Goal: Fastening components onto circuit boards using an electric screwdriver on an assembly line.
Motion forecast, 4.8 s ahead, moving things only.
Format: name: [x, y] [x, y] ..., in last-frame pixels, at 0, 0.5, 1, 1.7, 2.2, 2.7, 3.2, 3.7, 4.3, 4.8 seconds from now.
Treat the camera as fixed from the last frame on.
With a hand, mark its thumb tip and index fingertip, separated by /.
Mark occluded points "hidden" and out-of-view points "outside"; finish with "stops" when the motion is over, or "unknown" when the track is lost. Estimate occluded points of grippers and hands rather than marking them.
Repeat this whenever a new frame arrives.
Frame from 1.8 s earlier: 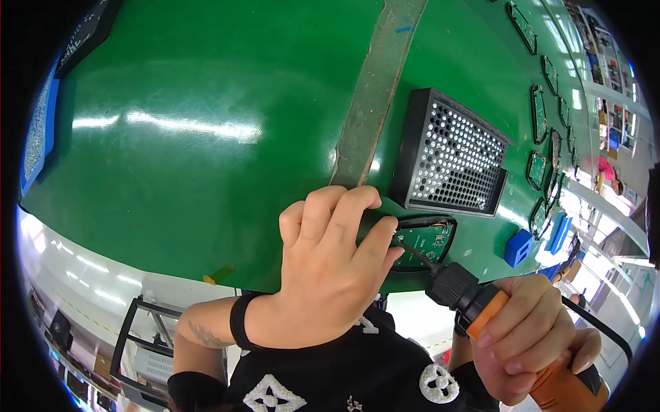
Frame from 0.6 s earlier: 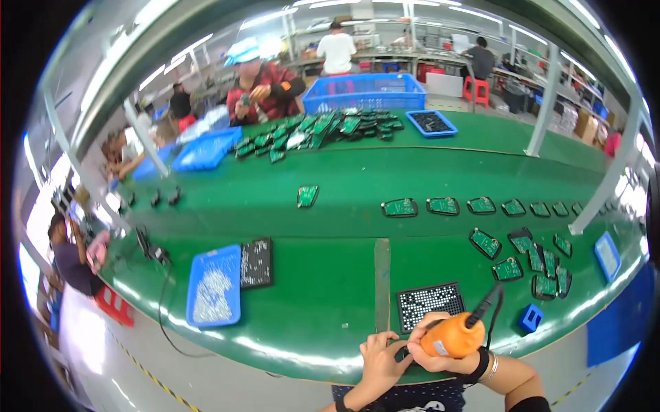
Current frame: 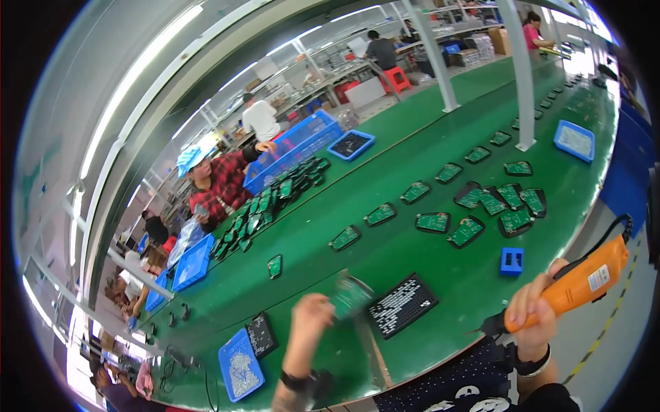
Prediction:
orange electric screwdriver: [562, 293] [604, 294] [591, 311] [589, 312] [579, 323] [576, 324] [591, 271] [462, 220] [452, 224] [406, 256]
blue magnetizer block: [511, 261] [511, 261] [511, 275] [508, 290] [507, 270] [512, 260] [503, 261] stops
green circuit board in black shell: [349, 299] [291, 253] stops
green circuit board in black shell: [344, 238] [344, 238] [344, 238] [344, 238] [344, 238] [344, 238] [344, 238] [331, 248] [409, 345] [414, 341]
left hand: [331, 306]/[326, 300] [492, 276]/[504, 237] [500, 290]/[514, 255] [495, 302]/[510, 264] [498, 294]/[505, 250] [506, 282]/[506, 242] [445, 272]/[436, 237] [338, 256]/[327, 243] [422, 370]/[412, 352] [423, 366]/[417, 349]
right hand: [539, 303]/[543, 264] [604, 281]/[614, 268] [580, 307]/[605, 287] [571, 315]/[596, 285] [571, 320]/[594, 295] [572, 322]/[597, 295] [613, 259]/[614, 238] [457, 210]/[456, 196] [443, 199]/[441, 181] [399, 244]/[393, 225]

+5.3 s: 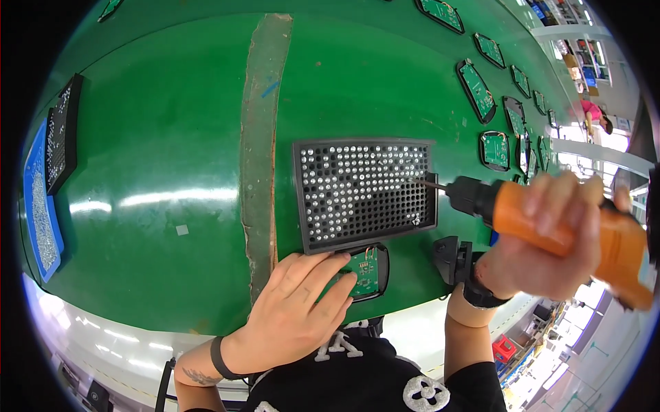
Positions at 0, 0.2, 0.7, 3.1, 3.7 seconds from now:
orange electric screwdriver: [552, 227] [522, 353] [455, 371] [489, 269] [394, 369]
green circuit board in black shell: [359, 272] [356, 272] hidden hidden [338, 271]
right hand: [591, 222]/[618, 195] [549, 382]/[585, 363] outside [553, 308]/[604, 251] outside

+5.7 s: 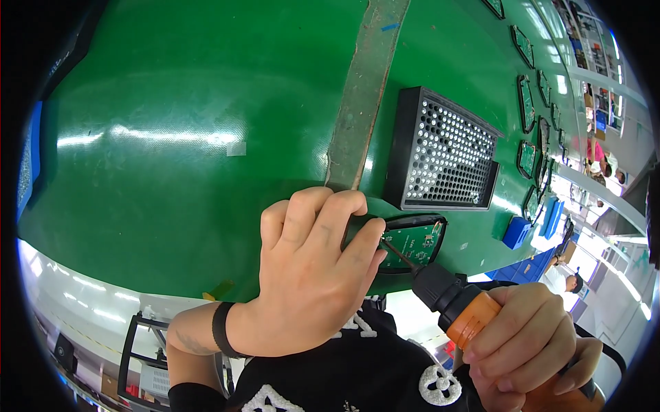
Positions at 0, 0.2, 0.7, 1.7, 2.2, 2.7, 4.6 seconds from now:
orange electric screwdriver: [495, 335] [508, 334] [591, 305] [596, 276] [598, 258] [549, 346] [472, 368]
green circuit board in black shell: [406, 243] [408, 242] [412, 258] hidden hidden hidden hidden
green circuit board in black shell: hidden hidden hidden outside outside [391, 259] hidden
left hand: [367, 258]/[381, 228] [368, 253]/[382, 223] [347, 224]/[349, 190] outside outside [349, 282]/[369, 252] unknown
right hand: outside/[581, 382] outside/[568, 378] [603, 330]/[624, 306] unknown

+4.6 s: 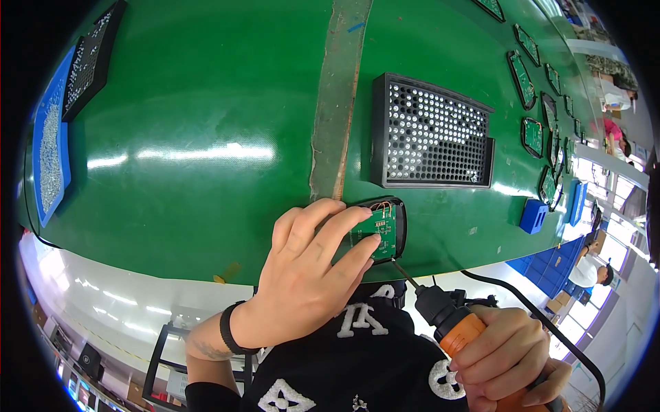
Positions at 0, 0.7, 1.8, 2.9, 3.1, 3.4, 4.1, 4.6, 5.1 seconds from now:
orange electric screwdriver: [483, 352] [481, 347] [468, 344] [567, 219] [567, 220] [573, 199] [522, 329] [506, 328] [534, 355]
green circuit board in black shell: hidden [372, 231] [373, 228] [391, 227] [391, 228] [390, 228] [386, 229] [386, 230] [392, 225]
right hand: outside/[543, 397] outside/[542, 395] outside/[526, 403] [609, 254]/[641, 206] [606, 257]/[639, 195] [609, 215]/[624, 133] [529, 378]/[641, 268] [516, 371]/[613, 291] [475, 345]/[621, 289]

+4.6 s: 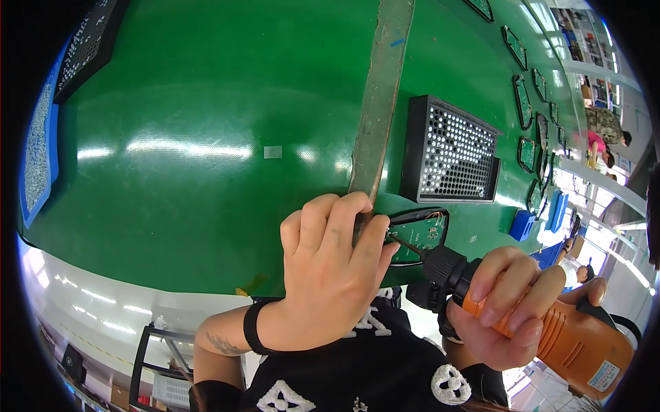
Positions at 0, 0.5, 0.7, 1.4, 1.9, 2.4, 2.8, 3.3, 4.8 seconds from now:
orange electric screwdriver: [528, 314] [550, 329] [590, 319] [609, 243] [594, 234] [559, 329] [530, 340] [529, 335] hidden
green circuit board in black shell: [412, 237] [417, 233] [427, 258] outside outside hidden hidden hidden hidden
green circuit board in black shell: hidden hidden hidden outside [499, 200] [420, 234] [427, 236] stops
left hand: [379, 250]/[383, 223] [381, 248]/[388, 223] [385, 261]/[388, 242] outside [356, 226]/[393, 180] [375, 256]/[390, 239] [374, 252]/[394, 241] [373, 255]/[393, 241] [374, 248]/[376, 221]
right hand: [537, 341]/[594, 291] [513, 327]/[599, 290] [585, 325]/[633, 285] [578, 216]/[611, 185] [569, 205]/[605, 171] [540, 344]/[598, 322] [489, 356]/[557, 340] [493, 350]/[557, 327] unknown

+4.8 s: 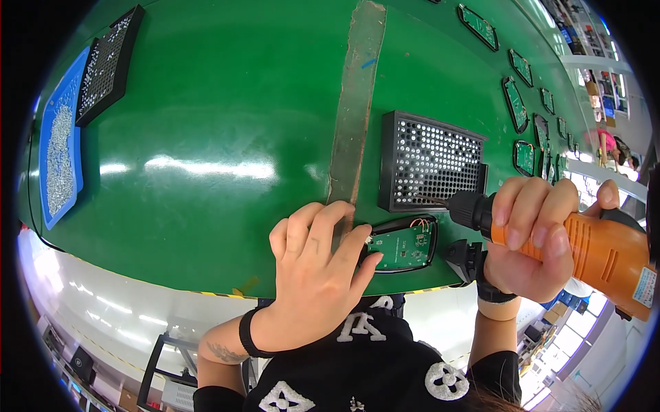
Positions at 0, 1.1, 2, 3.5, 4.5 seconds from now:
orange electric screwdriver: hidden [503, 330] [605, 279] [558, 292] [501, 336]
green circuit board in black shell: [399, 245] [393, 244] [381, 263] hidden hidden
green circuit board in black shell: outside outside outside [387, 237] [387, 240]
left hand: [365, 258]/[363, 233] [359, 261]/[359, 232] [355, 244]/[350, 228] [375, 272]/[383, 246] [366, 269]/[388, 250]

